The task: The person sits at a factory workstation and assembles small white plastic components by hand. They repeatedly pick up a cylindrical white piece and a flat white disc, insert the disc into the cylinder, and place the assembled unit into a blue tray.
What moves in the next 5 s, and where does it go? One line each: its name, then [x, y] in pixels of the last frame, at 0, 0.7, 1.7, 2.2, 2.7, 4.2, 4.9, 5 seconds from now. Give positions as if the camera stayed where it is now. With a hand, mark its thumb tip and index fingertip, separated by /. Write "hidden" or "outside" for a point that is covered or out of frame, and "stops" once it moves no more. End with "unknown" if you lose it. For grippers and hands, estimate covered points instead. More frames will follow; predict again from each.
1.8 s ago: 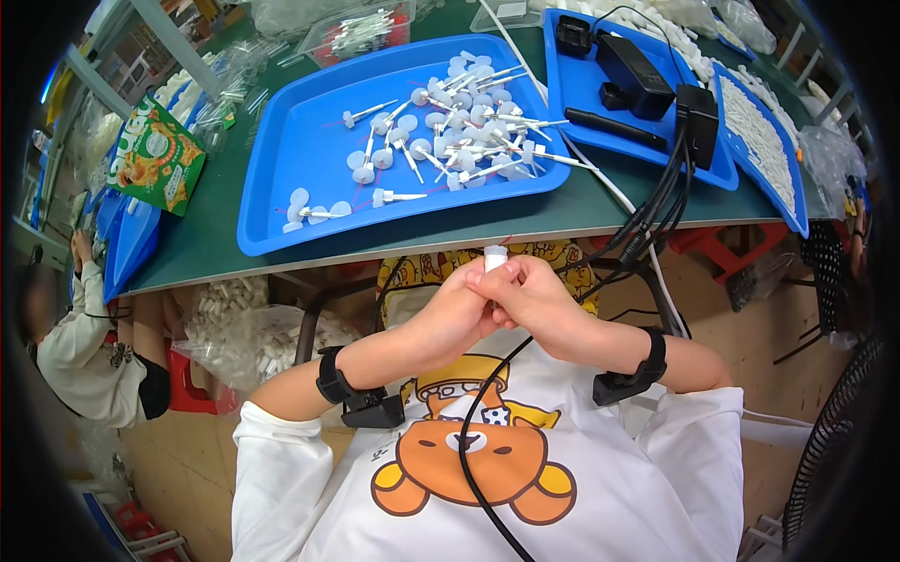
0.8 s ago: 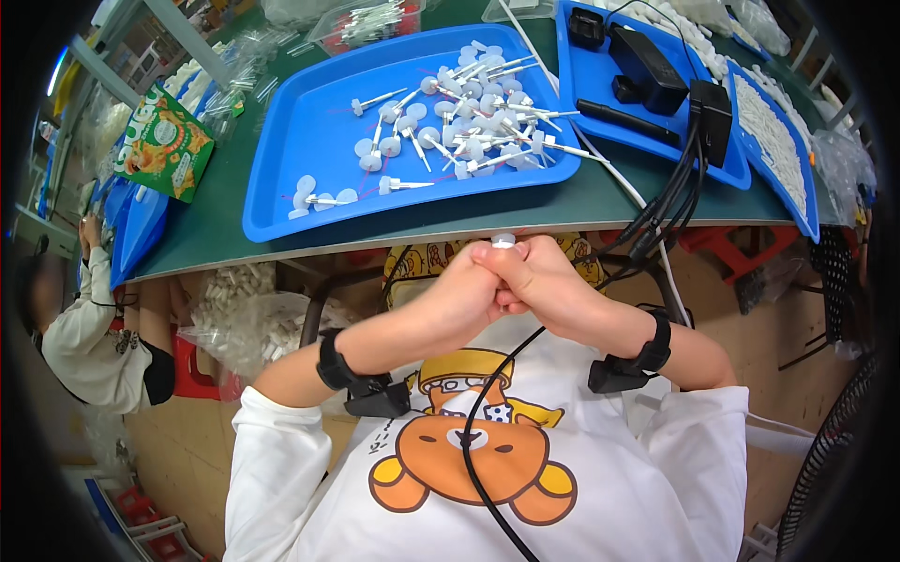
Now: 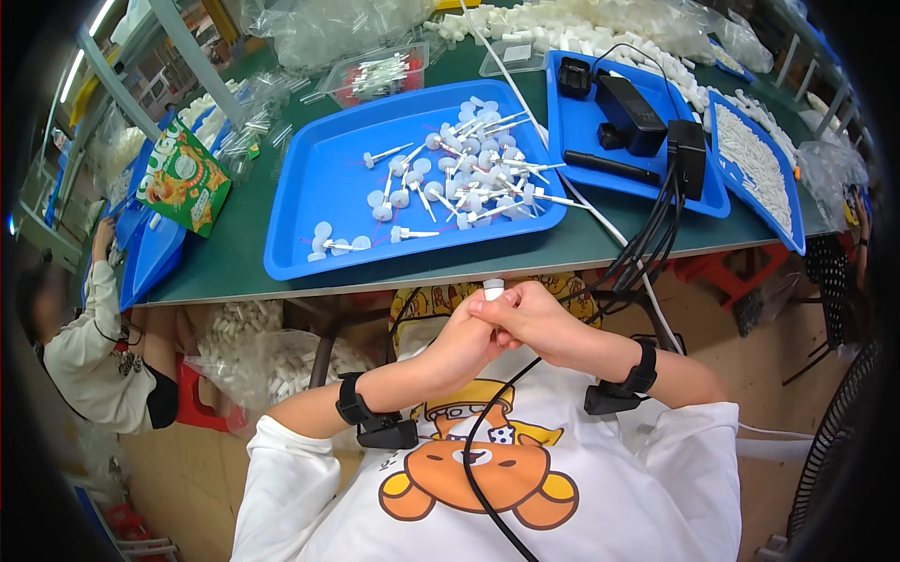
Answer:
white plastic cylinder with fitted disc and red wire: [494, 292] hidden [486, 312] [484, 297] [479, 307] [487, 293] stops
left hand: [511, 291]/[515, 308] [516, 289]/[526, 295] [509, 322]/[504, 325] [501, 303]/[510, 317] [494, 320]/[503, 323] [505, 294]/[512, 303] [497, 294]/[509, 307] [497, 292]/[509, 304]
right hand: [472, 304]/[479, 323] [476, 265]/[483, 301] [467, 330]/[467, 315] [469, 309]/[466, 321] [465, 324]/[466, 340] [474, 298]/[482, 320] [467, 310]/[478, 329] [464, 308]/[477, 328]

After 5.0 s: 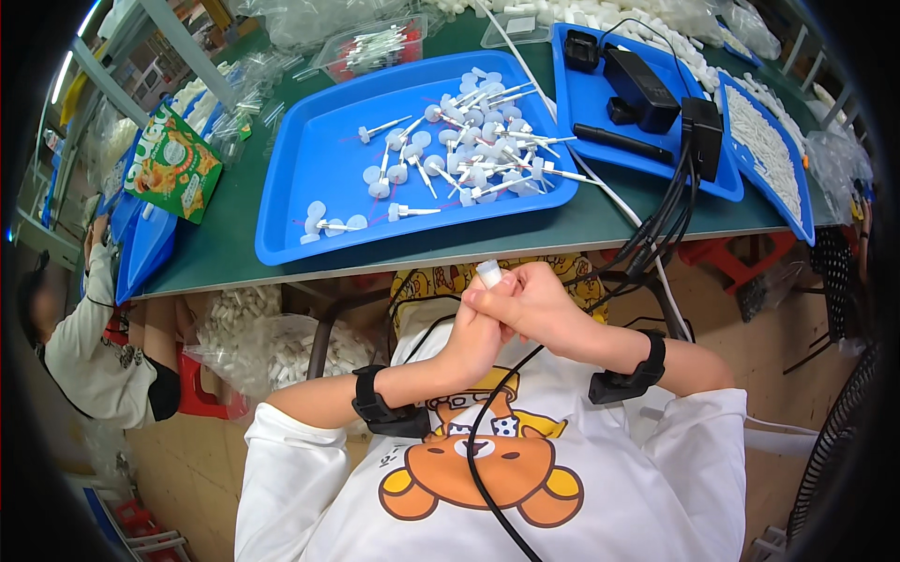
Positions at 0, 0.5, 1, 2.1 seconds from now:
white plastic cylinder with fitted disc and red wire: [491, 277] [506, 299] [521, 355] [539, 350]
left hand: [503, 273]/[515, 286] [529, 308]/[525, 307] [536, 379]/[541, 353] [515, 296]/[569, 376]
right hand: [468, 291]/[482, 311] [494, 359]/[497, 306] [551, 333]/[521, 329] [570, 298]/[553, 285]

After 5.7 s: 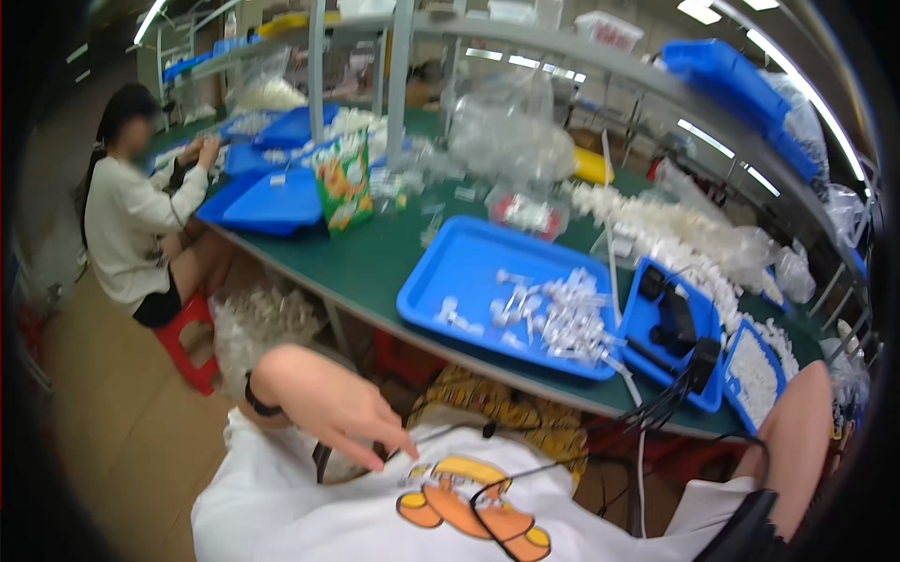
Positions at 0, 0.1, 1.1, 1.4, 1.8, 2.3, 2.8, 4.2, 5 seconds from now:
left hand: [379, 470]/[411, 455] [380, 469]/[413, 457] [430, 480]/[455, 467] [491, 480]/[523, 470] [531, 394]/[543, 386] [533, 382]/[545, 374] [535, 380]/[543, 372] [534, 383]/[539, 375] [536, 387]/[540, 380]

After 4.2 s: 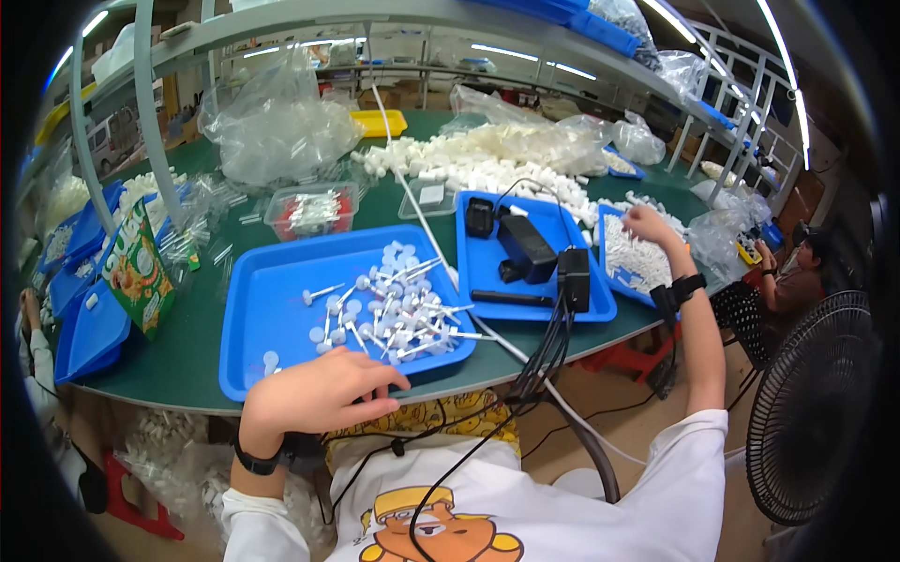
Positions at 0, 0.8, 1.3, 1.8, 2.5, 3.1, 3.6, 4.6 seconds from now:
white plastic cylinder: hidden hidden hidden [473, 314] [429, 371] [421, 375] [445, 387] [436, 382]
white disc with stem and red wire: hidden hidden hidden [539, 344] [506, 369] [508, 376] [505, 394] [466, 393]
left hand: [394, 407]/[397, 390] [399, 410]/[401, 395] [400, 409]/[403, 393] [426, 379]/[443, 338] [417, 383]/[418, 333] [424, 386]/[426, 342] [442, 397]/[444, 342] [428, 381]/[418, 321]
right hand: [621, 220]/[624, 228] [585, 221]/[586, 227] [586, 217]/[587, 221] [544, 348]/[515, 333] [507, 387]/[479, 352] [516, 392]/[494, 355] [489, 427]/[497, 380] [464, 408]/[463, 377]

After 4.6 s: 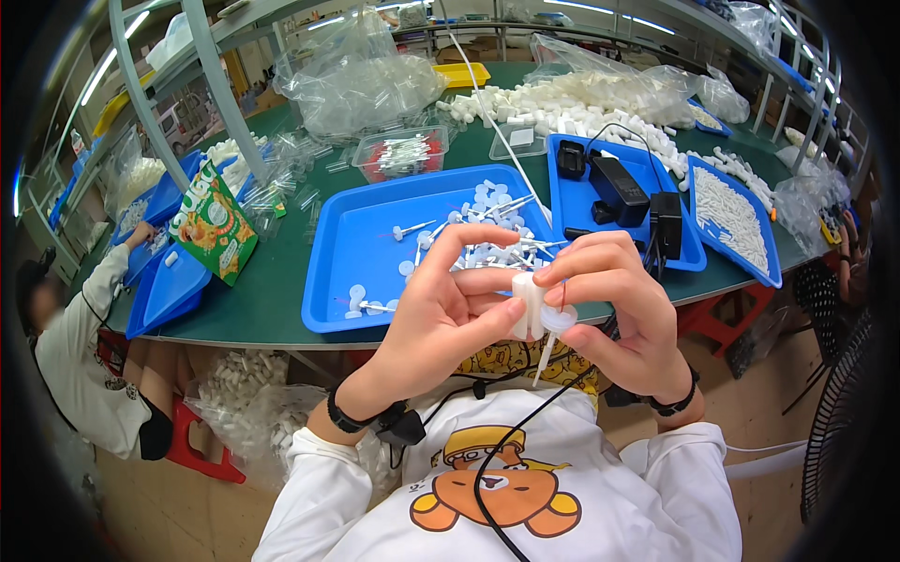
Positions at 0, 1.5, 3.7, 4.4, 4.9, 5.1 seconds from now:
white plastic cylinder: [527, 306] [536, 330] [546, 282] [547, 286] [544, 289] [552, 284]
white disc with stem and red wire: [558, 318] [541, 308] [550, 273] [551, 277] [546, 281] [556, 276]
left hand: [520, 304]/[512, 242] [536, 339]/[529, 284] [366, 274]/[359, 257] [388, 271]/[385, 260] [257, 235]/[261, 232] [286, 228]/[288, 220]
right hand: [554, 336]/[557, 298] [557, 319]/[542, 295] [540, 303]/[545, 277] [542, 310]/[547, 283] [539, 314]/[544, 287] [547, 310]/[552, 283]

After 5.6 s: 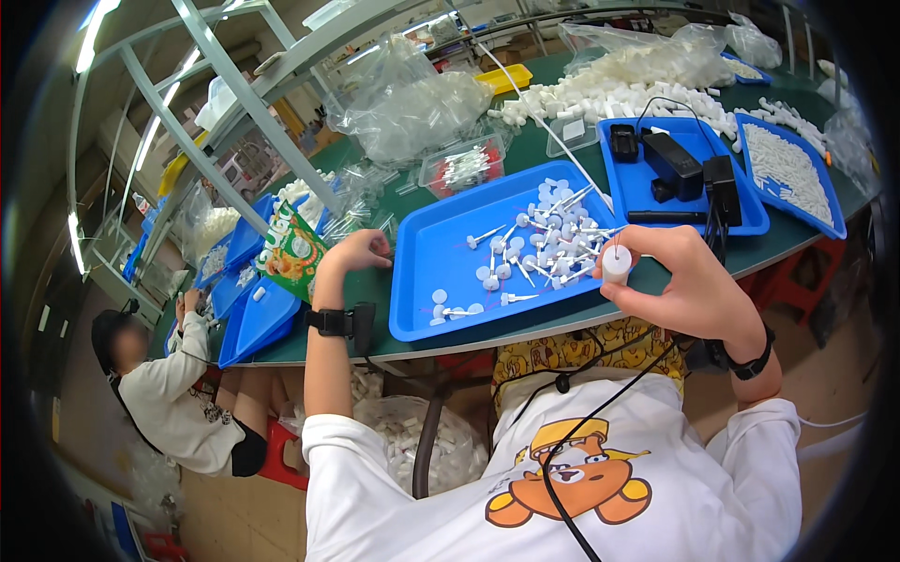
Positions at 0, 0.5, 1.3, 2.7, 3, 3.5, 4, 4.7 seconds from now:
white plastic cylinder: [615, 268] [620, 303] [635, 341] [627, 311] [629, 344] [606, 309] [592, 313] [572, 315]
white disc with stem and red wire: [617, 259] [648, 294] [671, 334] [656, 300] [655, 329] [614, 278] [607, 290] [581, 301]
small clear plastic tube cap: hidden hidden [567, 368] hidden hidden [593, 358] hidden hidden
left hand: [384, 263]/[380, 247] [455, 326]/[473, 268] [591, 385]/[589, 338] [621, 350]/[599, 328] [621, 381]/[634, 351] [585, 303]/[632, 314] [581, 297]/[622, 279] [569, 311]/[584, 244]
right hand: [612, 293]/[612, 263] [610, 336]/[597, 301] [617, 371]/[615, 331] [602, 343]/[616, 303] [612, 381]/[602, 343] [619, 312]/[588, 268] [609, 313]/[587, 277] [596, 315]/[564, 287]

